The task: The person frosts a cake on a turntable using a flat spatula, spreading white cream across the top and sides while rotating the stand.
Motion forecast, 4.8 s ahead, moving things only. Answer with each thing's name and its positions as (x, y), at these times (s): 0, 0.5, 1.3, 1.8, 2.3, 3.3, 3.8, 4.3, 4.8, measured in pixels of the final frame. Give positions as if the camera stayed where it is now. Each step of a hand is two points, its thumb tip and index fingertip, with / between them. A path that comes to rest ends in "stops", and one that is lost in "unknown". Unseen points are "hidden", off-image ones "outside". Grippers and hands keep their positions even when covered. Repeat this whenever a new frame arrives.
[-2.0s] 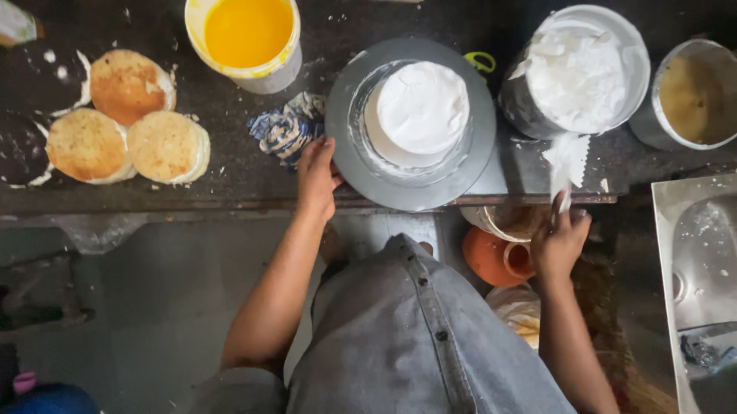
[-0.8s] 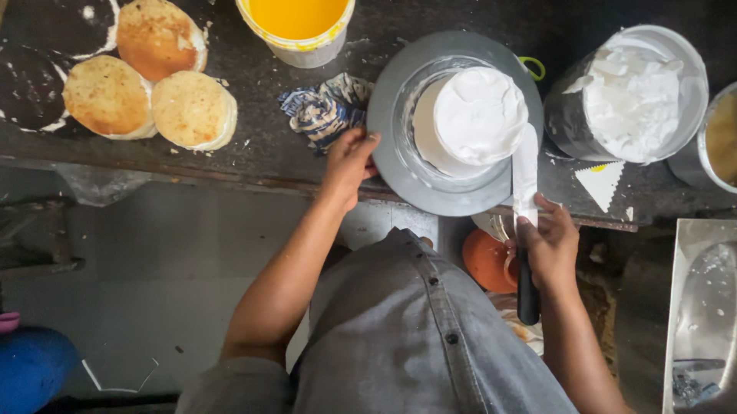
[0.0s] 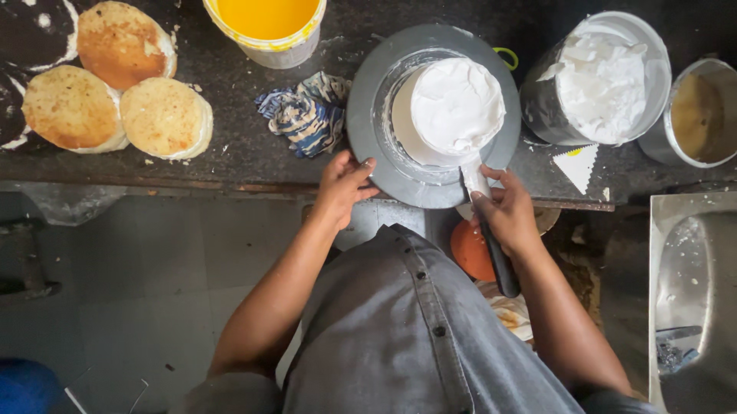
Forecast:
flat icing spatula with black handle: (480, 201) (480, 201) (492, 191) (586, 201) (531, 149) (530, 145) (661, 99) (651, 105) (557, 182)
grey cake turntable: (433, 116) (436, 117) (433, 123) (442, 111) (445, 89) (452, 115) (454, 122) (451, 125) (447, 137)
white frosted cake: (451, 110) (450, 114) (443, 114) (453, 103) (455, 83) (465, 106) (464, 116) (464, 116) (461, 130)
left hand: (373, 161)/(370, 159) (374, 162)/(373, 157) (362, 151)/(366, 145) (370, 99)/(373, 100) (393, 152)/(385, 141) (390, 163)/(388, 158) (385, 154)/(383, 138) (385, 160)/(383, 143) (378, 164)/(372, 144)
right hand: (474, 196)/(483, 171) (477, 202)/(483, 175) (487, 191)/(483, 166) (585, 221)/(587, 188) (522, 157)/(535, 125) (540, 173)/(540, 149) (678, 114)/(674, 105) (661, 115)/(651, 106) (563, 193)/(558, 170)

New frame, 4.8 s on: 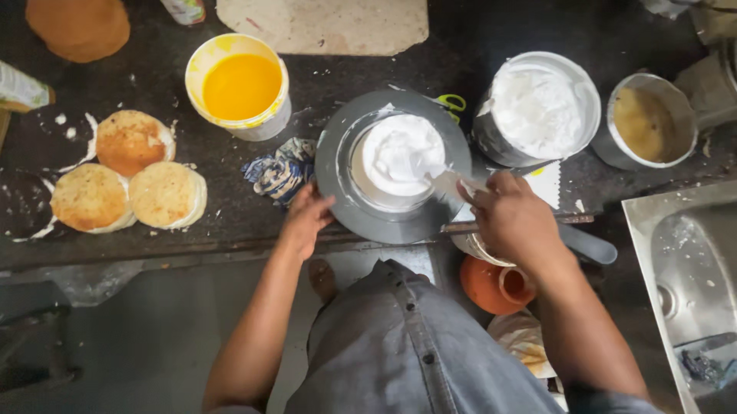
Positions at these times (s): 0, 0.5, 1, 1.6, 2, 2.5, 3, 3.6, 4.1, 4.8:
flat icing spatula with black handle: (478, 195) (442, 201) (452, 189) (434, 216) (442, 180) (436, 177) (418, 182) (410, 215) (382, 122) (389, 120)
grey cake turntable: (393, 167) (379, 166) (368, 168) (377, 161) (380, 160) (374, 156) (373, 154) (372, 151) (370, 150) (366, 150)
white frosted cake: (401, 159) (387, 158) (373, 158) (385, 155) (388, 151) (375, 147) (377, 142) (377, 141) stops
left hand: (331, 198)/(326, 181) (318, 203)/(315, 194) (324, 219)/(323, 211) (309, 188)/(312, 187) (317, 112)/(304, 110) (321, 196)/(319, 191) (347, 232)/(346, 224) (335, 218)/(337, 210) (356, 220)/(370, 221) (278, 190)/(328, 177)
right hand: (484, 205)/(477, 185) (454, 210)/(452, 198) (441, 221)/(436, 202) (439, 222)/(441, 211) (444, 205)/(445, 196) (447, 200)/(445, 180) (433, 209)/(427, 188) (435, 228)/(423, 209) (374, 188)/(366, 180) (377, 185)/(367, 174)

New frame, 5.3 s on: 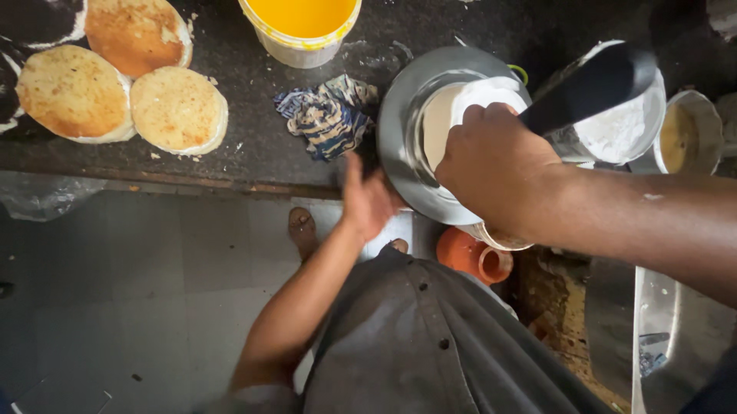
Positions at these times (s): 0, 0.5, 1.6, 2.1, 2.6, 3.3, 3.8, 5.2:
flat icing spatula with black handle: (530, 121) (533, 120) (549, 121) (622, 170) (577, 178) (563, 156) (583, 186) (582, 170)
left hand: (341, 150)/(397, 148) (337, 150)/(391, 146) (379, 140)/(395, 137) (392, 159)/(396, 152) (381, 168)/(381, 161) (392, 166)/(391, 156) (389, 157)/(385, 141) (363, 139)/(389, 141)
right hand: (507, 199)/(487, 168) (511, 208)/(487, 173) (521, 202)/(504, 176) (617, 205)/(625, 177) (569, 201)/(577, 178) (534, 186)/(539, 169) (570, 190)/(579, 176) (561, 185)/(570, 162)

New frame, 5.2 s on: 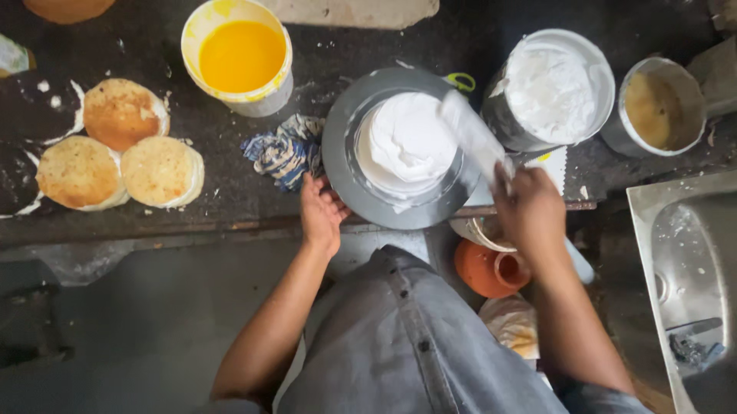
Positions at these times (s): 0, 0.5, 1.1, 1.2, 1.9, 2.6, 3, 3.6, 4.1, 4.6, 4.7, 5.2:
flat icing spatula with black handle: (502, 169) (461, 186) (465, 174) (478, 182) (473, 182) (455, 191) (458, 196) (441, 221) (420, 115) (444, 119) (441, 120) (436, 125)
grey cake turntable: (402, 148) (405, 147) (399, 151) (398, 150) (398, 154) (389, 160) (394, 163) stops
white frosted cake: (410, 140) (414, 139) (407, 141) (405, 141) (402, 147) (397, 151) (400, 156) (407, 153) (402, 143) (402, 153) (405, 155) (409, 153)
left hand: (310, 175)/(339, 173) (312, 178)/(350, 180) (309, 184)/(359, 198) (300, 171)/(341, 178) (333, 141)/(336, 141) (356, 239)/(361, 234) (336, 220)/(337, 218) (358, 241)/(361, 221) (375, 228)/(389, 224) (287, 191)/(338, 174) (308, 195)/(359, 189) (302, 194)/(351, 184)
right hand: (488, 186)/(491, 164) (465, 195)/(469, 187) (465, 192)/(474, 191) (473, 204)/(478, 193) (478, 204)/(476, 183) (465, 212)/(458, 190) (473, 218)/(460, 194) (460, 237)/(443, 215) (405, 189)/(394, 182) (418, 184)/(416, 180) (414, 183)/(412, 182) (413, 194)/(407, 181)

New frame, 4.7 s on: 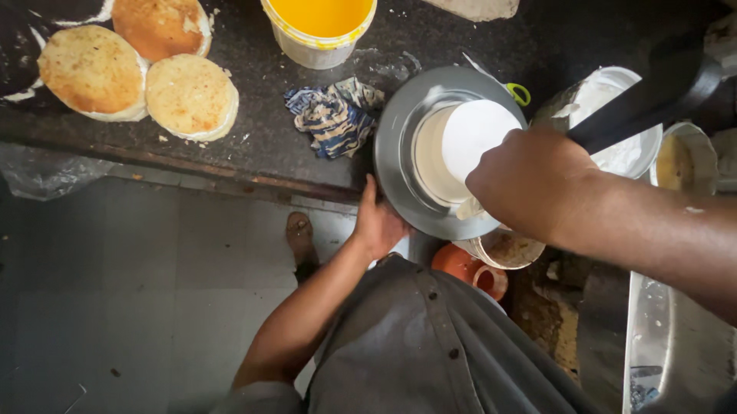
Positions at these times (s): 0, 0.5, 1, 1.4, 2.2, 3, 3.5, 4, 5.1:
flat icing spatula with black handle: (573, 138) (564, 142) (566, 136) (568, 130) (586, 134) (587, 147) (589, 151) (599, 175) (550, 227)
grey cake turntable: (453, 153) (457, 153) (465, 153) (463, 153) (470, 159) (472, 165) (473, 164) (476, 167) (444, 122)
white frosted cake: (469, 148) (472, 147) (476, 148) (475, 146) (480, 151) (483, 161) (485, 160) (497, 167) (445, 115)
left hand: (356, 169)/(406, 172) (350, 166)/(398, 165) (348, 159)/(398, 159) (366, 164)/(408, 173) (350, 153)/(404, 153) (349, 160)/(402, 159) (350, 156)/(403, 158) (386, 135)/(413, 138) (375, 121)/(363, 113)
right hand: (518, 197)/(513, 195) (512, 208)/(506, 192) (516, 208)/(501, 188) (514, 182)/(503, 179) (522, 184)/(509, 180) (527, 199)/(518, 194) (527, 201)/(511, 196) (546, 209)/(528, 204) (557, 222)/(547, 222)

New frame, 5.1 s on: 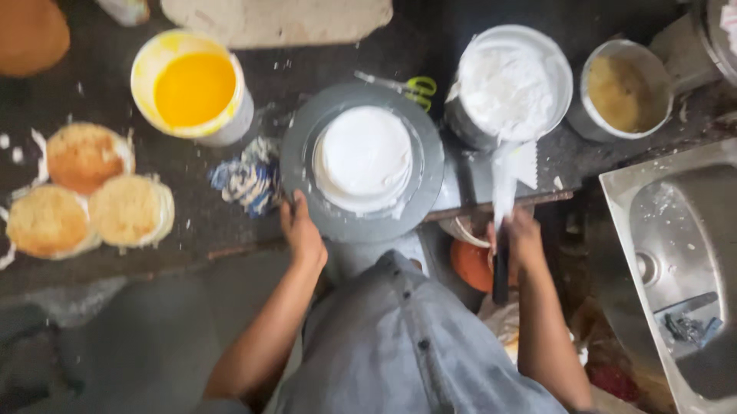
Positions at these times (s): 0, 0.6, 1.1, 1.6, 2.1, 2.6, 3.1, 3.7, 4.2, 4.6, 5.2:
flat icing spatula with black handle: (502, 219) (480, 178) (591, 120) (480, 137) (424, 186) (395, 160) (394, 162) (380, 151) (388, 153) (367, 148) (374, 156)
grey cake turntable: (362, 162) (353, 158) (350, 153) (356, 175) (379, 187) (375, 191) (374, 191) (368, 186) (370, 189) (363, 183) (360, 185)
white frosted cake: (364, 155) (353, 150) (352, 143) (367, 163) (405, 172) (395, 181) (393, 184) (381, 180) (387, 183) (377, 180) (372, 180)
left hand: (295, 186)/(290, 180) (291, 109)/(299, 120) (249, 119)/(260, 129) (279, 224)/(307, 222) (306, 221)/(331, 223) (311, 229)/(333, 233) (309, 226)/(339, 236) (305, 219)/(332, 220) (308, 221)/(330, 216) (295, 215)/(329, 213) (267, 221)/(301, 205)
right hand: (506, 212)/(499, 215) (485, 194)/(485, 164) (586, 126)/(566, 124) (505, 159)/(480, 145) (391, 242)/(379, 232) (373, 210)/(365, 203) (371, 210)/(367, 202) (385, 234)/(358, 199) (379, 211)/(359, 195) (369, 214)/(349, 196) (380, 222)/(354, 201)

